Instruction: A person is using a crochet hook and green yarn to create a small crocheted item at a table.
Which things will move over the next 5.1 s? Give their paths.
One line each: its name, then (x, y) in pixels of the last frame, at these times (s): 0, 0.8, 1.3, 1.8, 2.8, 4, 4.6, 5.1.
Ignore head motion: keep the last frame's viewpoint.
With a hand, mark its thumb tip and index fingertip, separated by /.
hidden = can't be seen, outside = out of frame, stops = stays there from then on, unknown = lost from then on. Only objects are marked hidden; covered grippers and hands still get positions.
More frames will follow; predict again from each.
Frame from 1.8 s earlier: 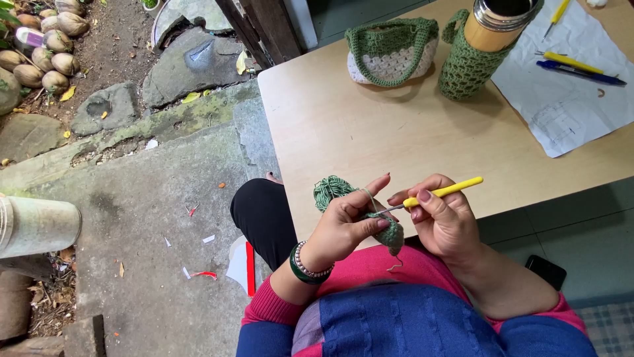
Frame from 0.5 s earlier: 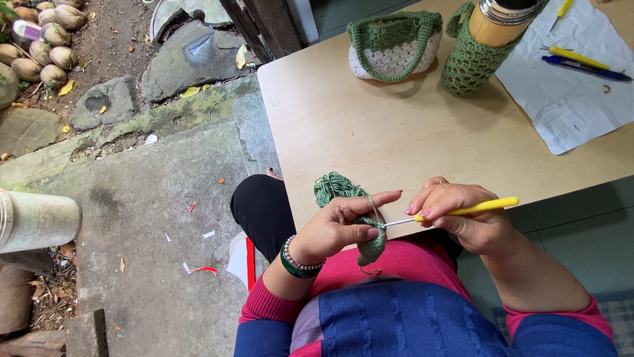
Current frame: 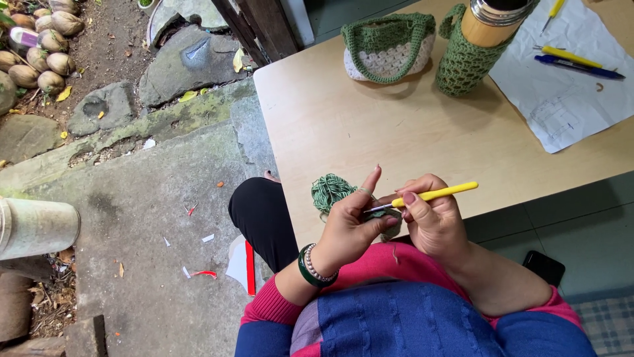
yellow-handled crochet hook: (422, 197) (434, 188) (450, 204) (407, 237) (417, 200) (430, 210) (448, 230) (427, 207)
small green crochet piece: (389, 224) (381, 222) (381, 221) (385, 225) (388, 221) (381, 216) (373, 246) (389, 235)
left hand: (394, 221)/(377, 169) (375, 207)/(369, 170) (378, 209)/(376, 178) (382, 213)/(359, 164) (391, 217)/(388, 175) (377, 216)/(341, 162) (376, 245)/(376, 182) (388, 235)/(377, 177)
right hand: (408, 194)/(407, 195) (424, 185)/(421, 185) (429, 200)/(426, 201) (390, 223)/(390, 214) (401, 197)/(399, 198) (415, 216)/(409, 207) (427, 237)/(419, 234) (411, 206)/(408, 209)

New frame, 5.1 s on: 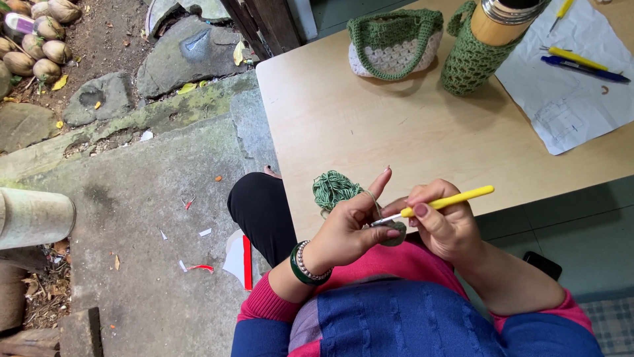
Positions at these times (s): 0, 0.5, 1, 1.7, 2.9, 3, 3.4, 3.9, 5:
yellow-handled crochet hook: (433, 205) (424, 189) (442, 191) (413, 233) (414, 196) (411, 195) (411, 200) (445, 223) (447, 234)
small green crochet piece: (392, 233) (394, 224) (384, 236) (385, 209) (380, 214) (379, 203) (383, 186) (371, 236) (380, 241)
left hand: (391, 233)/(382, 174) (388, 222)/(384, 171) (381, 223)/(384, 178) (381, 213)/(368, 165) (385, 209)/(368, 160) (378, 196)/(357, 156) (377, 196)/(356, 156) (377, 228)/(377, 178) (386, 235)/(399, 193)
right hand: (417, 204)/(413, 207) (418, 183)/(414, 185) (424, 191)/(423, 189) (391, 215)/(387, 207) (408, 191)/(397, 189) (407, 189)/(398, 184) (411, 202)/(403, 190) (428, 229)/(420, 224) (427, 240)/(417, 235)

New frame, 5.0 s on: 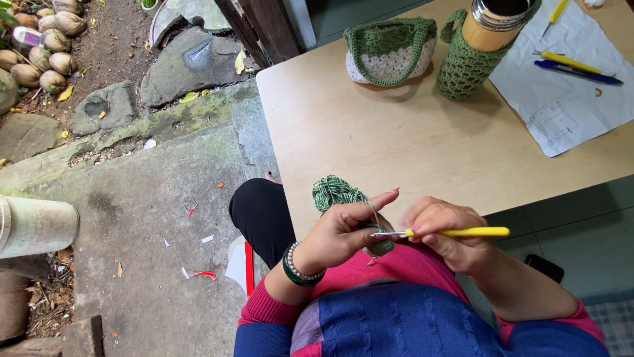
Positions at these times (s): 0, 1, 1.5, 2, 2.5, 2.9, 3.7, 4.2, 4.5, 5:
yellow-handled crochet hook: (442, 233) (444, 203) (447, 225) (448, 213) (446, 221) (440, 228) (436, 218) (420, 244) (421, 239) (436, 229)
small green crochet piece: (378, 242) (381, 232) (381, 225) (383, 225) (380, 224) (383, 218) (383, 209) stops
left hand: (384, 237)/(395, 195) (376, 226)/(388, 193) (374, 223)/(390, 193) (376, 216)/(381, 184) (374, 213)/(378, 183) (375, 213)/(379, 184) (375, 204)/(379, 176) (377, 201)/(381, 174) (379, 202)/(387, 181) (384, 200)/(375, 170)
right hand: (423, 239)/(413, 235) (430, 202)/(426, 206) (422, 219)/(417, 215) (431, 207)/(425, 209) (427, 214)/(422, 212) (418, 218)/(414, 213) (407, 204)/(404, 202) (397, 221)/(395, 213) (398, 216)/(396, 209) (415, 213)/(413, 205)

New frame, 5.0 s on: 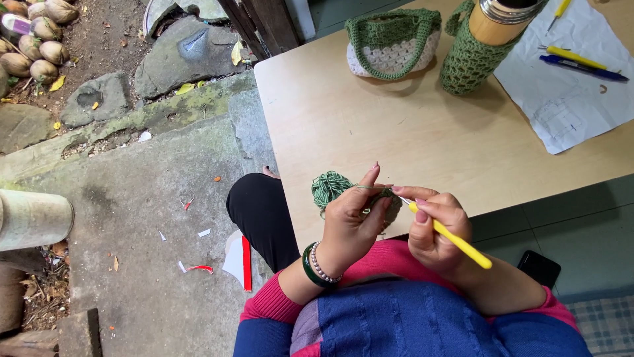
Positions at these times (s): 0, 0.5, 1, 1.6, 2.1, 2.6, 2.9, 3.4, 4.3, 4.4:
yellow-handled crochet hook: (441, 229) (448, 219) (442, 228) (418, 250) (407, 250) (419, 235) (404, 227) (403, 235) (404, 242) (405, 241)
small green crochet piece: (388, 206) (387, 208) (389, 206) (384, 201) (382, 196) (379, 195) (385, 195) (379, 215) (367, 205) (366, 205)
left hand: (387, 199)/(379, 168) (386, 199)/(386, 191) (386, 199)/(380, 173) (383, 198)/(381, 176) (378, 193)/(379, 176) (380, 192)/(370, 163) (381, 194)/(360, 163) (381, 219)/(385, 174) (372, 206)/(379, 171) (369, 206)/(376, 168)
right hand: (420, 212)/(417, 204) (433, 209)/(430, 205) (420, 213)/(419, 208) (396, 228)/(395, 217) (389, 228)/(387, 215) (399, 219)/(398, 206) (387, 212)/(386, 201) (384, 236)/(379, 235) (397, 241)/(387, 240) (397, 240)/(386, 239)

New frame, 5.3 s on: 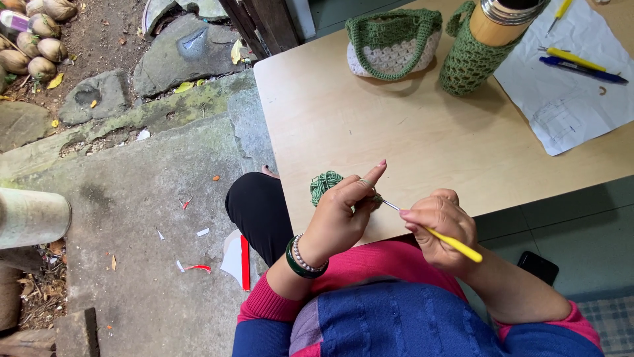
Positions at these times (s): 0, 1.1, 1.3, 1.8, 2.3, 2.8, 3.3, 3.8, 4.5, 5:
yellow-handled crochet hook: (432, 231) (436, 211) (428, 191) (422, 187) (418, 186) (412, 189) (412, 190) (406, 192) (430, 217) (431, 212)
small green crochet piece: (374, 200) (374, 194) (387, 209) (384, 207) (386, 208) (383, 226) (381, 191) (375, 186) (364, 228) (377, 227)
left hand: (371, 202)/(385, 166) (372, 191)/(368, 156) (384, 206)/(369, 155) (388, 207)/(367, 153) (398, 211)/(365, 152) (383, 212)/(370, 159) (374, 194)/(344, 158) (372, 188)/(341, 162) (366, 217)/(339, 154) (385, 227)/(363, 160)
right hand: (405, 226)/(401, 217) (417, 205)/(411, 199) (421, 188)/(409, 188) (415, 179)/(405, 183) (415, 177)/(398, 181) (402, 181)/(392, 181) (408, 184)/(396, 180) (402, 187)/(388, 180) (409, 223)/(403, 211) (425, 214)/(410, 213)

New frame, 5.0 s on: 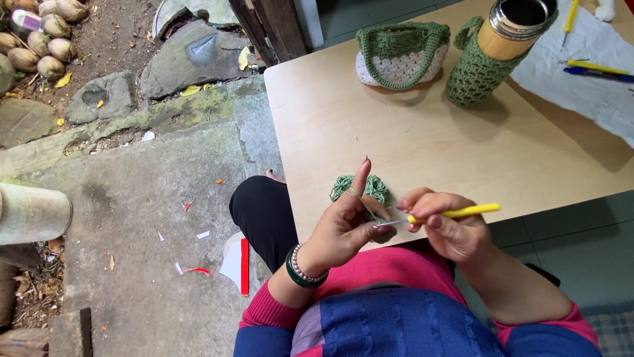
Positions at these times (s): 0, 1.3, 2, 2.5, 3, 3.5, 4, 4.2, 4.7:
yellow-handled crochet hook: (437, 216) (432, 179) (417, 192) (421, 184) (456, 167) (456, 164) (455, 179) (446, 189) (437, 185)
small green crochet piece: (382, 230) (404, 197) (381, 207) (380, 216) (404, 179) (402, 175) (409, 197) (401, 201) (392, 223)
left hand: (391, 230)/(371, 164) (360, 180)/(353, 169) (383, 208)/(349, 148) (377, 211)/(347, 150) (356, 198)/(357, 193) (384, 176)/(384, 168) (389, 201)/(393, 182) (381, 209)/(398, 164) (408, 217)/(405, 168)
right hand: (430, 218)/(416, 217) (419, 171)/(416, 168) (399, 189)/(397, 185) (406, 185)/(407, 186) (431, 161)/(434, 156) (426, 161)/(427, 157) (434, 179)/(434, 175) (427, 188)/(428, 186) (423, 185)/(422, 185)

